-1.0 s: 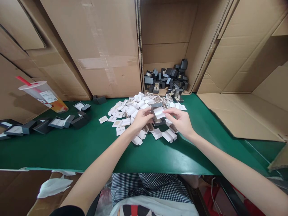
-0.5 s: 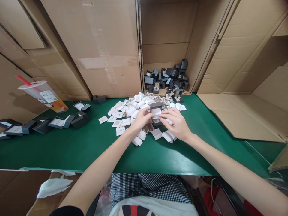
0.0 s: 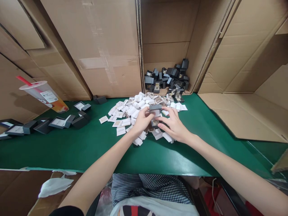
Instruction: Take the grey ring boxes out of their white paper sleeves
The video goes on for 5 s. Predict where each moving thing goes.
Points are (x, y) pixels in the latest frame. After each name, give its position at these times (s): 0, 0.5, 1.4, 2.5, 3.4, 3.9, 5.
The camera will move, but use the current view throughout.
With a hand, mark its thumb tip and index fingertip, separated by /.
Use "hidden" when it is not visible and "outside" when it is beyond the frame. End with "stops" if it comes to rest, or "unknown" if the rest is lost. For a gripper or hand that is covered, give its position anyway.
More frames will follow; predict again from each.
grey hinged ring box: (156, 115) (156, 116) (159, 118) (152, 114) (155, 111) (161, 116) (163, 123)
white flat card insert: hidden hidden hidden hidden (168, 113) (172, 106) (164, 117)
left hand: (155, 114)/(156, 110) (154, 114)/(156, 112) (158, 117)/(161, 113) (153, 111)/(155, 107) (155, 110)/(155, 106) (160, 114)/(160, 108) (162, 117)/(165, 117)
right hand: (159, 125)/(155, 121) (159, 124)/(155, 122) (162, 120)/(158, 120) (169, 114)/(167, 115) (169, 114)/(169, 109) (173, 109)/(175, 104) (167, 116)/(163, 114)

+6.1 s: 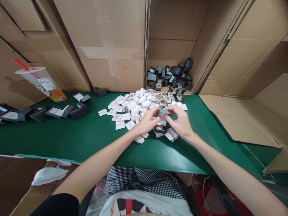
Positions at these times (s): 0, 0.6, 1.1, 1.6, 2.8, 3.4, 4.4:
grey hinged ring box: (162, 120) (162, 121) (162, 121) (163, 122) (148, 106) (154, 113) (154, 114)
white flat card insert: (162, 119) (161, 118) (160, 119) (161, 119) (146, 103) (154, 110) (154, 110)
white ring cushion insert: hidden hidden hidden hidden (178, 109) (167, 111) (164, 116)
left hand: (161, 118)/(163, 116) (163, 123)/(166, 116) (163, 124)/(165, 115) (162, 124)/(167, 116) (152, 109)/(147, 100) (159, 116)/(160, 106) (158, 118)/(159, 110)
right hand: (167, 115)/(164, 112) (168, 115)/(164, 112) (166, 116)/(163, 113) (167, 115)/(163, 112) (178, 111)/(176, 107) (166, 116)/(166, 108) (165, 120)/(164, 118)

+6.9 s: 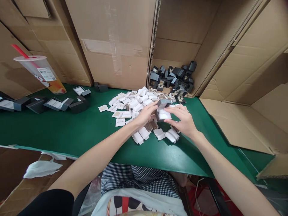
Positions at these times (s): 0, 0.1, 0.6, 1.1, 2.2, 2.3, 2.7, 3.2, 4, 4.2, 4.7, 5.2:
grey hinged ring box: (163, 109) (164, 109) (165, 110) (162, 108) (160, 110) (160, 110) (161, 111) (160, 111) (156, 112) (157, 111) (159, 111) (163, 112)
white ring cushion insert: (164, 115) (165, 115) (164, 115) (163, 113) (160, 116) (160, 115) (158, 117) (158, 117) (158, 118) (158, 117) (160, 116) (163, 118)
left hand: (159, 107)/(162, 101) (160, 107)/(162, 101) (158, 114)/(164, 101) (158, 118)/(162, 101) (159, 112)/(163, 102) unknown
right hand: (165, 120)/(163, 111) (165, 120)/(164, 110) (166, 121)/(163, 112) (165, 118)/(165, 111) (165, 119)/(165, 113) (166, 118)/(164, 114) (164, 119)/(157, 114) (162, 117)/(157, 116) (162, 113)/(158, 114) (164, 114)/(158, 112) (166, 117)/(160, 114) (167, 117)/(161, 115)

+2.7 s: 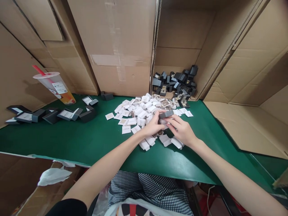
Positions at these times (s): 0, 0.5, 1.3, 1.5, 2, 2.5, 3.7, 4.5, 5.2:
grey hinged ring box: (166, 117) (165, 117) (161, 118) (162, 116) (164, 116) (168, 118) (170, 117) (172, 118) (170, 116)
white ring cushion insert: (164, 122) (163, 122) (164, 124) (164, 123) (166, 122) (168, 124) (171, 121) (172, 123) (171, 122)
left hand: (164, 128)/(167, 113) (166, 128)/(167, 114) (163, 122)/(163, 116) (163, 117)/(163, 114) (165, 116)/(163, 112) (166, 121)/(166, 111) (170, 119)/(170, 111) (171, 118)/(171, 113) (168, 120)/(167, 112)
right hand: (169, 124)/(163, 120) (167, 123)/(162, 121) (168, 118)/(164, 119) (169, 119)/(163, 118) (171, 122)/(165, 120) (173, 122)/(166, 120) (174, 121)/(169, 118) (175, 120)/(170, 120) (176, 118)/(175, 118)

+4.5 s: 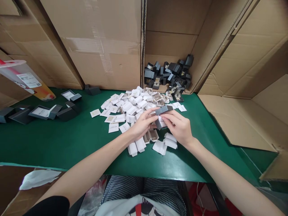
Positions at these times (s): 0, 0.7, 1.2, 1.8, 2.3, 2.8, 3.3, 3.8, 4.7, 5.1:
left hand: (160, 117)/(162, 110) (158, 118)/(157, 109) (157, 118)/(156, 110) (158, 119)/(158, 108) (162, 123)/(160, 108) (164, 123)/(162, 109) (158, 122)/(157, 107) (161, 126)/(160, 107) (156, 119)/(158, 112) (163, 120)/(161, 115)

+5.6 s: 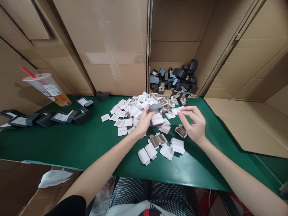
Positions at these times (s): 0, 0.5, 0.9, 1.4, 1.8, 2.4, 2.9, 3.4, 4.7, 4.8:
grey hinged ring box: (156, 113) (103, 117) (91, 117) (81, 113) stops
white flat card insert: hidden hidden (92, 113) (90, 110) (88, 108) stops
white ring cushion insert: (157, 120) (105, 122) (99, 119) (91, 115) (84, 112) stops
dark unlined ring box: hidden hidden hidden (189, 97) (189, 97) (189, 97) (198, 98) (200, 99) (169, 117) (169, 117)
left hand: (157, 111)/(157, 107) (106, 116)/(102, 110) (97, 121)/(91, 111) (106, 110)/(105, 100) (159, 107)/(161, 103) (187, 98)/(190, 94) (186, 106)/(183, 102) (197, 99)/(190, 99) (161, 112)/(158, 106) (161, 112)/(158, 106)
right hand: (181, 116)/(178, 116) (175, 122)/(173, 122) (175, 121)/(172, 121) (179, 116)/(177, 115) (181, 117)/(180, 114) (181, 117)/(179, 114) (187, 116)/(185, 117) (179, 116)/(175, 115) (178, 118)/(172, 111) (179, 116)/(174, 109)

